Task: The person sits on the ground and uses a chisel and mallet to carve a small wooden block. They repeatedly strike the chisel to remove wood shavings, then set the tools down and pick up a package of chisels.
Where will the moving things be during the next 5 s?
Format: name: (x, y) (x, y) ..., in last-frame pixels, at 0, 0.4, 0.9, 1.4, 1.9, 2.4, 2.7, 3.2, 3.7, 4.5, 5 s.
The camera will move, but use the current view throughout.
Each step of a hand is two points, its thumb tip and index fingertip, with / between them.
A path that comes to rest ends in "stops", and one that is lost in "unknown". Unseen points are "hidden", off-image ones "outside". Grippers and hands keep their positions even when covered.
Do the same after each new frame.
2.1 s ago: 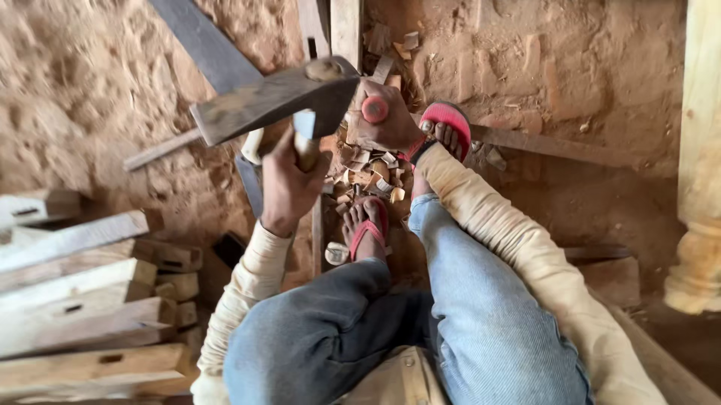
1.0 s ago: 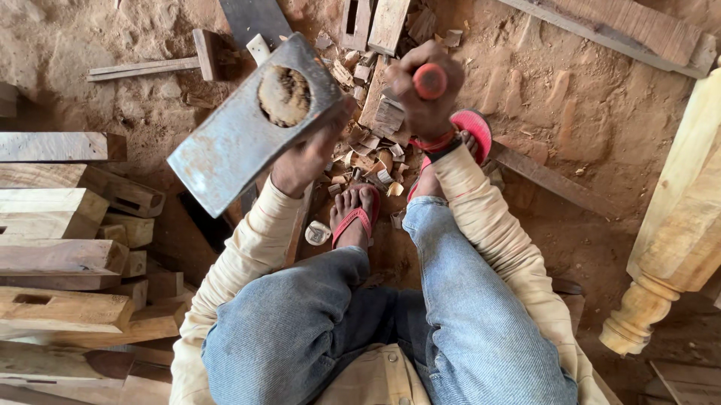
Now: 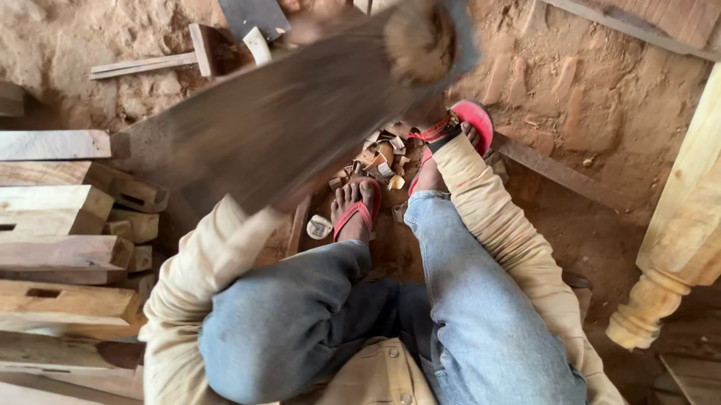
steel adze hammer with wooden handle: (304, 113) (262, 88) (341, 71) (307, 55) (262, 76) (242, 70) (240, 75) (233, 73) (247, 74) (233, 76) (239, 86)
red-handled chisel: hidden hidden hidden (375, 168) (466, 55) (457, 77) (460, 1) (448, 34) (463, 51) (438, 27) (426, 30)
long thin wooden strip: (510, 150) (510, 150) (510, 150) (510, 150) (530, 145) (523, 151) (517, 144) stops
left hand: (360, 124)/(350, 82) (358, 136)/(347, 113) (361, 124)/(353, 87) (347, 103)/(332, 78) (360, 83)/(352, 49) (342, 84)/(333, 51) (351, 87)/(344, 63) (327, 78)/(316, 49) (343, 88)/(335, 57) (345, 82)/(340, 63) (346, 96)/(348, 72)
right hand: (383, 81)/(393, 83) (381, 95)/(391, 99) (378, 90)/(388, 95) (348, 167)/(360, 167) (397, 79)/(415, 76) (397, 92)/(411, 93) (437, 15)/outside (425, 21)/(434, 17) (444, 32)/(452, 31) (406, 8)/(420, 24) (392, 20)/(404, 29)

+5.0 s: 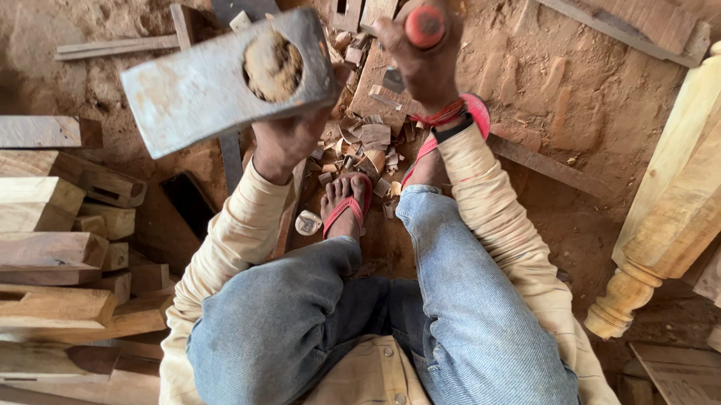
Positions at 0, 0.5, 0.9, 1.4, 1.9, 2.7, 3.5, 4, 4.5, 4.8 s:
steel adze hammer with wooden handle: (229, 82) (146, 36) outside (313, 4) (327, 17) (196, 11) (223, 90) (226, 86) (223, 82) (222, 77)
red-handled chisel: (420, 34) (410, 51) (402, 62) (397, 63) (396, 73) (387, 79) (391, 60) (391, 35) (379, 41) (394, 49)
left hand: (339, 97)/(342, 72) (284, 59)/(284, 40) (334, 69)/(299, 19) (360, 64)/(352, 27) (353, 71)/(343, 62) (336, 80)/(325, 37) (334, 88)/(332, 69) (339, 94)/(341, 78) (337, 96)/(339, 86) (334, 81)/(318, 60)
right hand: (387, 22)/(398, 32) (372, 51)/(394, 57) (363, 63)/(383, 64) (360, 75)/(376, 68) (365, 76)/(363, 57) (362, 91)/(373, 88) (365, 51)/(393, 61) (351, 38)/(386, 42) (340, 43)/(376, 47) (356, 52)/(387, 53)

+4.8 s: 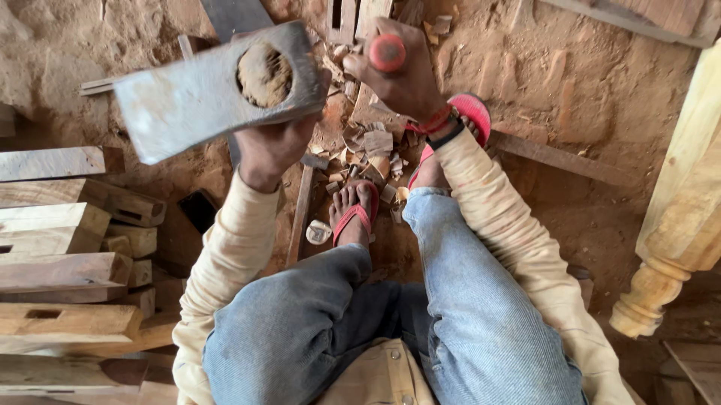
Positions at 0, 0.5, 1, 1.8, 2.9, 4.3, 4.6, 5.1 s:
steel adze hammer with wooden handle: (220, 92) (320, 32) (334, 54) (280, 103) (267, 123) (256, 138) (266, 135) (289, 146)
red-handled chisel: (386, 53) (391, 93) (400, 96) (410, 85) (497, 68) (467, 89) (460, 89) outside
long thin wooden strip: (505, 143) (505, 143) (505, 143) (505, 143) (481, 115) (489, 134) (493, 142) (495, 149)
left hand: (326, 88)/(309, 69) (347, 93)/(335, 66) (357, 104)/(343, 88) (372, 104)/(343, 53) (354, 116)/(332, 84) (346, 86)/(324, 86) (357, 95)/(329, 80) (362, 122)/(351, 94)
right hand: (349, 60)/(379, 58) (363, 97)/(364, 76) (380, 100)/(377, 82) (391, 82)/(400, 69) (430, 89)/(441, 75) (445, 110)/(453, 97) (442, 110)/(441, 98) outside

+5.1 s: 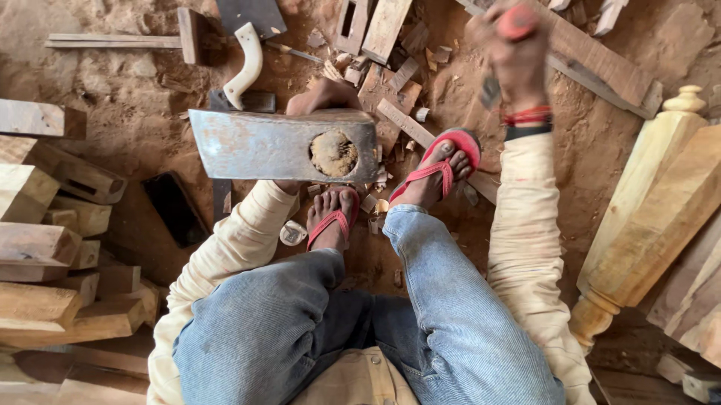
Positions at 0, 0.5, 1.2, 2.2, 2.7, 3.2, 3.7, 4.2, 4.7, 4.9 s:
steel adze hammer with wooden handle: (285, 145) (287, 141) (293, 144) (301, 147) (293, 148) (251, 117) (333, 50) (330, 47) (334, 46) (264, 60)
red-handled chisel: (509, 39) (460, 82) (456, 78) (442, 65) (425, 70) (413, 89) (408, 96) stops
left hand: (362, 134)/(355, 105) (367, 125)/(357, 97) (366, 135)/(360, 103) (374, 165)/(363, 109) (369, 141)/(363, 104) (360, 123)/(350, 74) (352, 116)/(348, 93) (351, 111)/(344, 84) (354, 109)/(345, 91) (365, 112)/(351, 96)
right hand: (484, 30)/(487, 30) (448, 60)/(473, 54) (446, 47)/(454, 60) (422, 37)/(431, 51) (393, 50)/(407, 61) (376, 90)/(387, 77) (376, 96)/(380, 67) (367, 88)/(383, 68) (377, 93)/(389, 74) (378, 93)/(391, 78)

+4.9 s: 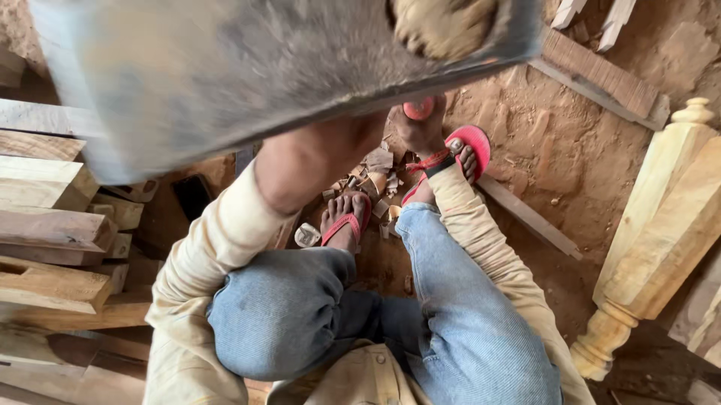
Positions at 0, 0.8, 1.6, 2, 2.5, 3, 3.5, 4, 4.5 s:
steel adze hammer with wooden handle: (293, 62) (371, 70) (326, 80) (256, 82) (271, 99) (295, 108) (308, 111) (377, 107) (395, 115)
red-handled chisel: (418, 108) (423, 109) (386, 129) (456, 95) (450, 88) (463, 94) (447, 118) hidden hidden
left hand: (378, 108)/(367, 94) (366, 107)/(363, 82) (386, 104)/(374, 64) (347, 87)/(329, 59) (358, 100)/(356, 77) (367, 111)/(368, 83) (384, 115)/(383, 85) (390, 144)/(397, 121) (388, 147)/(397, 131)
right hand: (393, 104)/(404, 89) (389, 100)/(389, 93) (363, 129)/(363, 118) (441, 81)/(450, 86) (425, 67)/(440, 82) (447, 71)/(456, 84) (416, 105)/(431, 102) (408, 101)/(419, 99) (411, 101)/(420, 101)

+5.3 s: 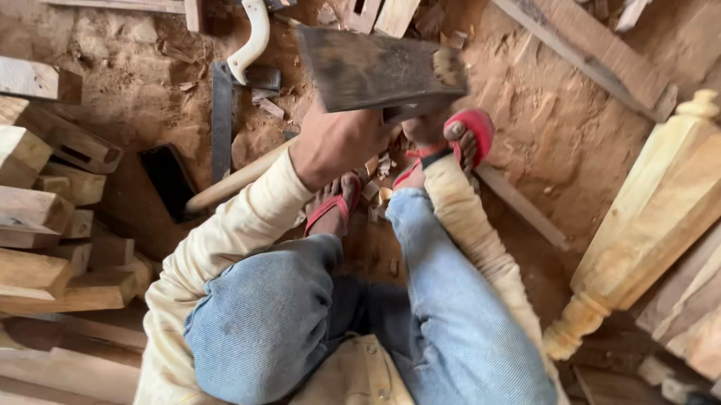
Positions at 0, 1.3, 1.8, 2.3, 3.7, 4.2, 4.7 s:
steel adze hammer with wooden handle: (381, 74) (314, 55) (279, 52) (280, 53) (296, 44) (174, 1) (157, 2)
red-handled chisel: hidden (480, 50) (485, 68) (481, 67) (464, 67) (440, 73) (422, 71)
left hand: (398, 116)/(394, 98) (394, 79)/(396, 47) (366, 83)/(368, 56) (367, 86)/(369, 65) (357, 91)/(362, 83) (328, 56)/(332, 17) (302, 65)/(279, 21)
right hand: (402, 85)/(410, 86) (495, 51)/(521, 14) (467, 46)/(481, 52) (460, 43)/(473, 52) (432, 45)/(447, 55) (407, 57)/(423, 65) (392, 89)/(400, 78)

